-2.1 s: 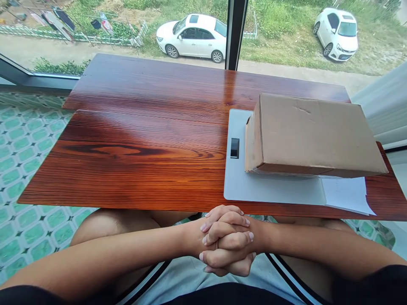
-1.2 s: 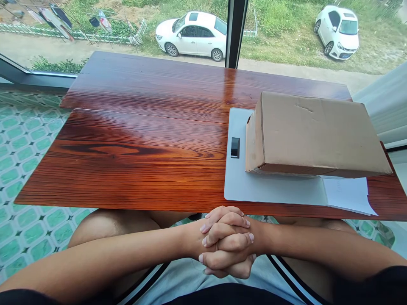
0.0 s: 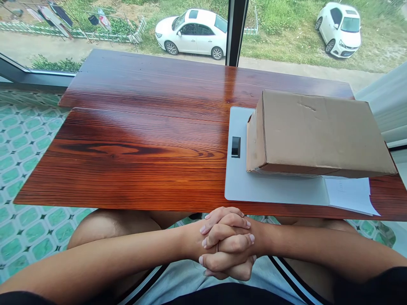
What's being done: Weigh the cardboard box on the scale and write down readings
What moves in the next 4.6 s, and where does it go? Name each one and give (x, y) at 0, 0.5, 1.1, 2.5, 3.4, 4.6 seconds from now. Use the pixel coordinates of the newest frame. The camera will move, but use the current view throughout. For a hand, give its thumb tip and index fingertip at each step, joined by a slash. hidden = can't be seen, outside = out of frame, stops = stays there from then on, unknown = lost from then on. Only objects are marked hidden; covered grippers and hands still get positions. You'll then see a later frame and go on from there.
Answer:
right hand: (240, 214)/(245, 218) (246, 212)/(253, 220) (249, 217)/(257, 227) (248, 215)/(257, 227) (248, 215)/(254, 228) (248, 216)/(251, 225)

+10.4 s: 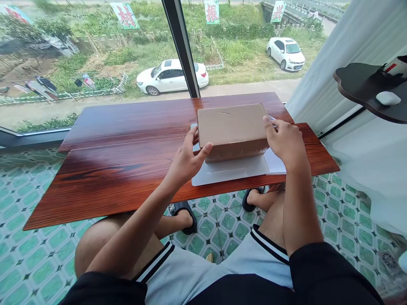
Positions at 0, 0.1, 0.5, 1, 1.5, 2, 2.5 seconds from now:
brown cardboard box: (233, 131) (233, 132) (235, 131) (234, 131) (216, 125) (184, 120) (155, 125)
left hand: (212, 143)/(198, 126) (212, 143)/(197, 125) (213, 144)/(199, 125) (210, 143)/(196, 124) (176, 136)/(166, 117) (113, 125)/(113, 104) (61, 127)/(75, 109)
right hand: (264, 118)/(264, 130) (264, 118)/(265, 131) (259, 119)/(267, 134) (263, 117)/(269, 136) (251, 113)/(252, 132) (198, 130)/(217, 135) (178, 157)/(189, 137)

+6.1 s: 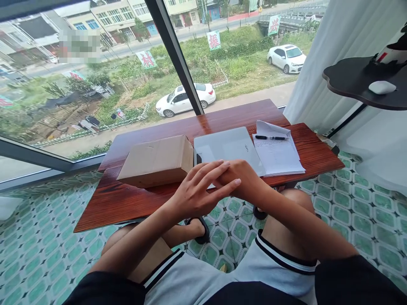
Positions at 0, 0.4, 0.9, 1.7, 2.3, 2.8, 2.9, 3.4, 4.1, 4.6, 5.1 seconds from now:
black pen: (270, 137) (270, 137) (267, 138) (279, 129) (284, 138) (282, 138) (282, 138) (282, 138) (283, 137) (282, 137) (285, 137)
left hand: (222, 190)/(238, 184) (254, 200)/(261, 197) (276, 192)/(288, 191) (276, 193)/(288, 188) stops

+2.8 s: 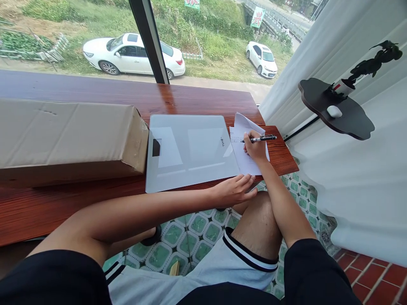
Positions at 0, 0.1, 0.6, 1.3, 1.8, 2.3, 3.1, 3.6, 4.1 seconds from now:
black pen: (260, 139) (260, 139) (260, 139) (261, 138) (261, 137) (264, 138) (254, 131) (247, 132) (253, 133)
left hand: (245, 193)/(255, 190) (245, 193)/(254, 189) (245, 193)/(255, 189) (245, 192)/(254, 189) (245, 191)/(254, 189) (246, 191)/(254, 189) (246, 191)/(255, 189) (246, 191)/(255, 188) (250, 202)/(252, 200)
right hand: (243, 132)/(248, 142) (243, 132)/(248, 142) (243, 131)/(247, 142) (244, 130)/(248, 142) (244, 130)/(248, 142) (248, 129)/(251, 140) (260, 135)/(263, 130) (257, 134)/(256, 131) (236, 122)/(234, 130)

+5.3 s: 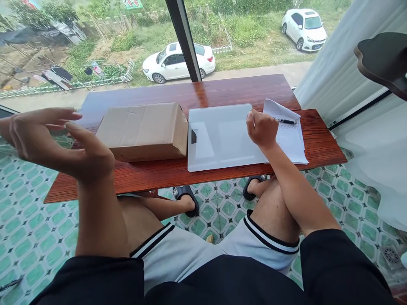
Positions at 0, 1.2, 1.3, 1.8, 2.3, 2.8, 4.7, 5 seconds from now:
brown cardboard box: (142, 131) (142, 131) (142, 131) (142, 132) (141, 130) (140, 130) (191, 103) (213, 106)
left hand: (108, 121)/(87, 111) (100, 135)/(89, 120) (99, 132)/(88, 120) (92, 133)/(96, 125) (89, 133)/(100, 127) (97, 136)/(103, 127) (144, 123)/(151, 106) (172, 117)/(179, 106)
right hand: (252, 113)/(249, 122) (175, 140)/(183, 125) (171, 142)/(180, 126) (163, 148)/(175, 126) (165, 142)/(172, 124) (168, 138)/(172, 125) (243, 102)/(229, 87) (266, 99)/(252, 94)

